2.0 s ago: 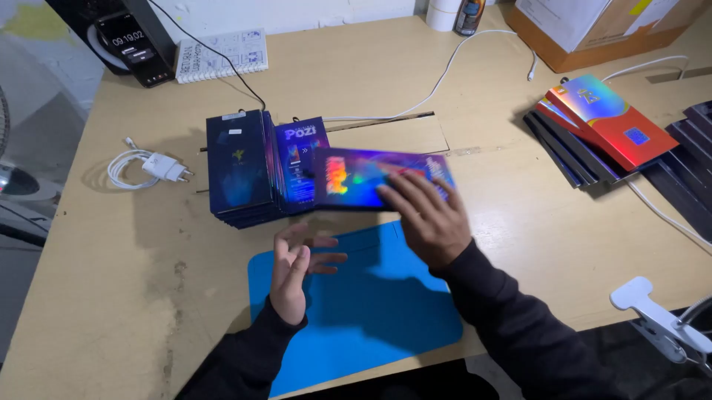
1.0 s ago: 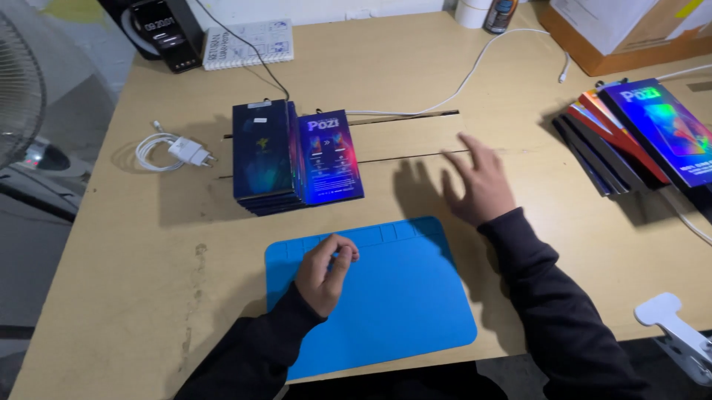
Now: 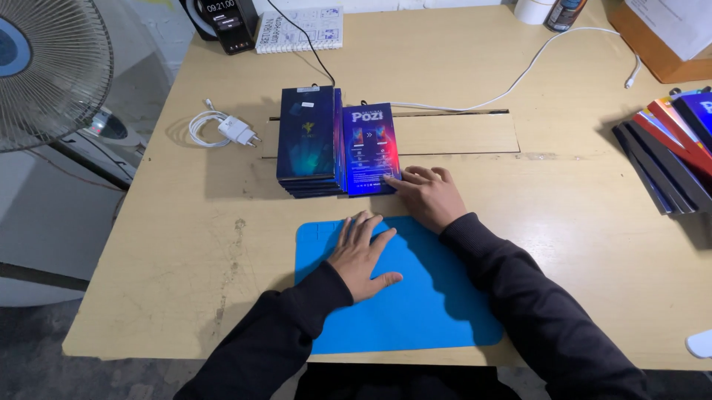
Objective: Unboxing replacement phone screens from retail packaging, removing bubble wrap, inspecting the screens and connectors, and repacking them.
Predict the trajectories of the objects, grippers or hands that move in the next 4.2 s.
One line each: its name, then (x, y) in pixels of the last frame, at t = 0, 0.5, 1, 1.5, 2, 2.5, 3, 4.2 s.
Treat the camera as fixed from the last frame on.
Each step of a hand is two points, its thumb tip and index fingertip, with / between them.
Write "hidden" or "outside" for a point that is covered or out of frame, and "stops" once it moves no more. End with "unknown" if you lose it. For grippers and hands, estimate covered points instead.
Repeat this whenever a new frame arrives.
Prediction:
blue holographic Pozi box: (370, 149) (401, 167) (399, 203) (405, 239) (403, 248) (404, 245) (402, 235) (403, 222)
dark insert with purple Pozi card: hidden hidden hidden hidden hidden (398, 260) (398, 260) (407, 246)
left hand: (403, 274)/(391, 230) (401, 259)/(393, 227) (374, 219)/(384, 202) (393, 225)/(376, 209) (380, 230)/(371, 224) (365, 215)/(367, 212) (388, 237)/(382, 221) (389, 240)/(381, 222)
right hand: (398, 191)/(386, 178) (452, 186)/(444, 178) (430, 235)/(427, 224) (411, 307)/(378, 249) (407, 314)/(385, 260) (418, 263)/(413, 226) (416, 208)/(418, 177) (397, 235)/(401, 211)

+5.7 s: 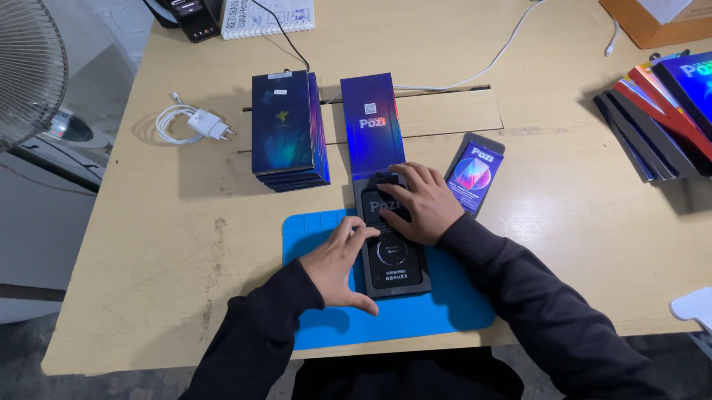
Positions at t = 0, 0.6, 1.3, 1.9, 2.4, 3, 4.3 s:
black phone screen with Pozi film: (392, 238) (390, 236) (394, 238) (404, 232) (411, 176) (385, 193) (372, 187)
left hand: (382, 312)/(377, 236) (380, 306)/(372, 208) (376, 232)/(363, 206) (376, 236)/(374, 236) (364, 225)/(385, 199) (362, 221)/(360, 195) (354, 224)/(342, 174)
right hand: (383, 212)/(383, 189) (384, 202)/(386, 186) (406, 204)/(395, 184) (426, 196)/(412, 183) (455, 162)/(452, 146) (437, 167)/(444, 163) (453, 191)/(455, 194)

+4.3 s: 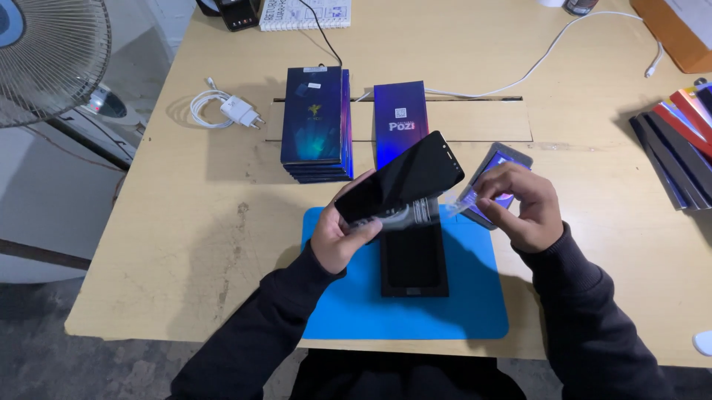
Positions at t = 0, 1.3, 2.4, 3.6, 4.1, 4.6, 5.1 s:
black phone screen with Pozi film: (399, 186) (419, 220) (396, 178) (411, 191) (406, 224) (411, 222) (403, 229)
left hand: (377, 221)/(370, 170) (371, 213)/(388, 215) (349, 204)/(363, 179) (360, 212)/(380, 188) (407, 234)/(400, 220) (384, 226)/(398, 224) (386, 224)/(385, 241)
right hand: (479, 198)/(480, 201) (494, 196)/(495, 203) (397, 256)/(373, 221) (439, 213)/(427, 185) (405, 223)/(410, 219) (410, 215)/(414, 215) (407, 223)/(409, 224)

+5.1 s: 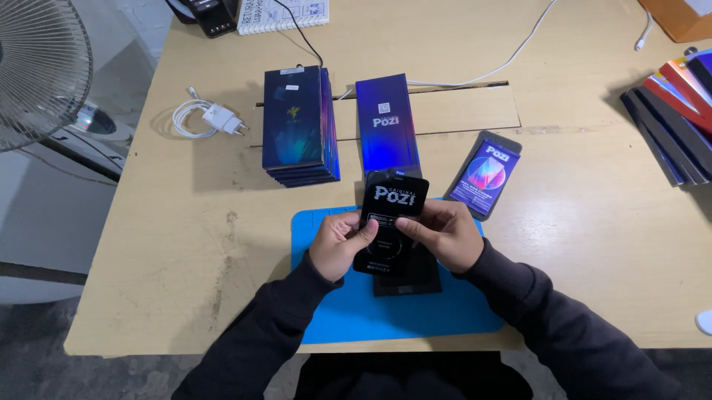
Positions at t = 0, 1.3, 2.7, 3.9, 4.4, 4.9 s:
black phone screen with Pozi film: (390, 226) (395, 206) (392, 205) (406, 215) (400, 215) (381, 243)
left hand: (373, 221)/(373, 238) (382, 230)/(384, 207) (376, 230)/(373, 213) (389, 236)/(387, 222) (387, 234)/(383, 215) (386, 221)/(377, 214)
right hand: (393, 219)/(395, 220) (406, 203)/(403, 172) (421, 200)/(398, 215) (418, 201)/(415, 195) (413, 212)/(406, 177) (393, 236)/(382, 222)

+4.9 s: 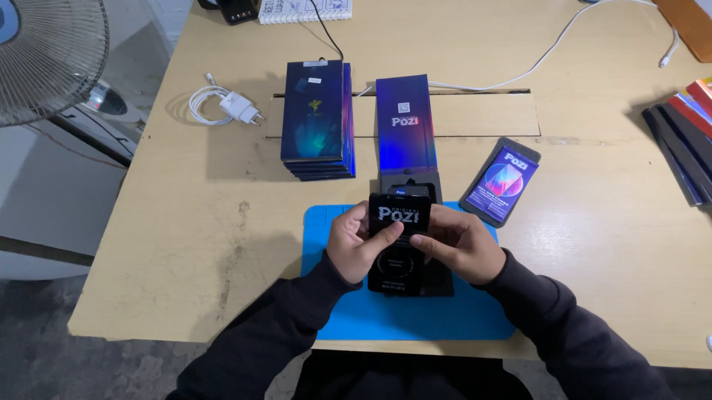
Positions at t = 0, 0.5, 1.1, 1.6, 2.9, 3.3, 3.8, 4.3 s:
black phone screen with Pozi film: (398, 244) (402, 244) (390, 256) (401, 263) (402, 261) (437, 204) (448, 189) (446, 185)
left hand: (405, 223)/(396, 215) (372, 217)/(386, 219) (395, 226)/(387, 225) (373, 219)/(386, 232) (371, 214)/(389, 214) (417, 254)/(415, 234) (394, 228)/(405, 228) (397, 233)/(407, 210)
right hand: (410, 239)/(399, 223) (418, 237)/(406, 218) (406, 249)/(397, 232) (414, 249)/(401, 233) (414, 247)/(401, 230) (458, 192)/(452, 172) (471, 186)/(467, 170) (471, 186)/(465, 166)

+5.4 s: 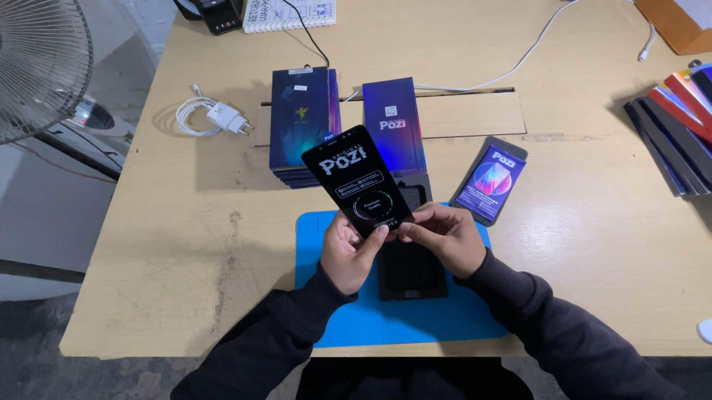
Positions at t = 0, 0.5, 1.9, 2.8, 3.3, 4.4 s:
black phone screen with Pozi film: (357, 183) (352, 183) (389, 200) (406, 204) (402, 208) (364, 179)
left hand: (382, 229)/(375, 214) (377, 220)/(367, 197) (398, 243)/(381, 192) (403, 250)/(399, 203) (396, 245)/(393, 197) (349, 213)/(345, 177)
right hand: (398, 229)/(401, 222) (427, 213)/(407, 210) (412, 223)/(411, 207) (406, 230)/(409, 209) (406, 239)/(405, 221) (398, 278)/(392, 280)

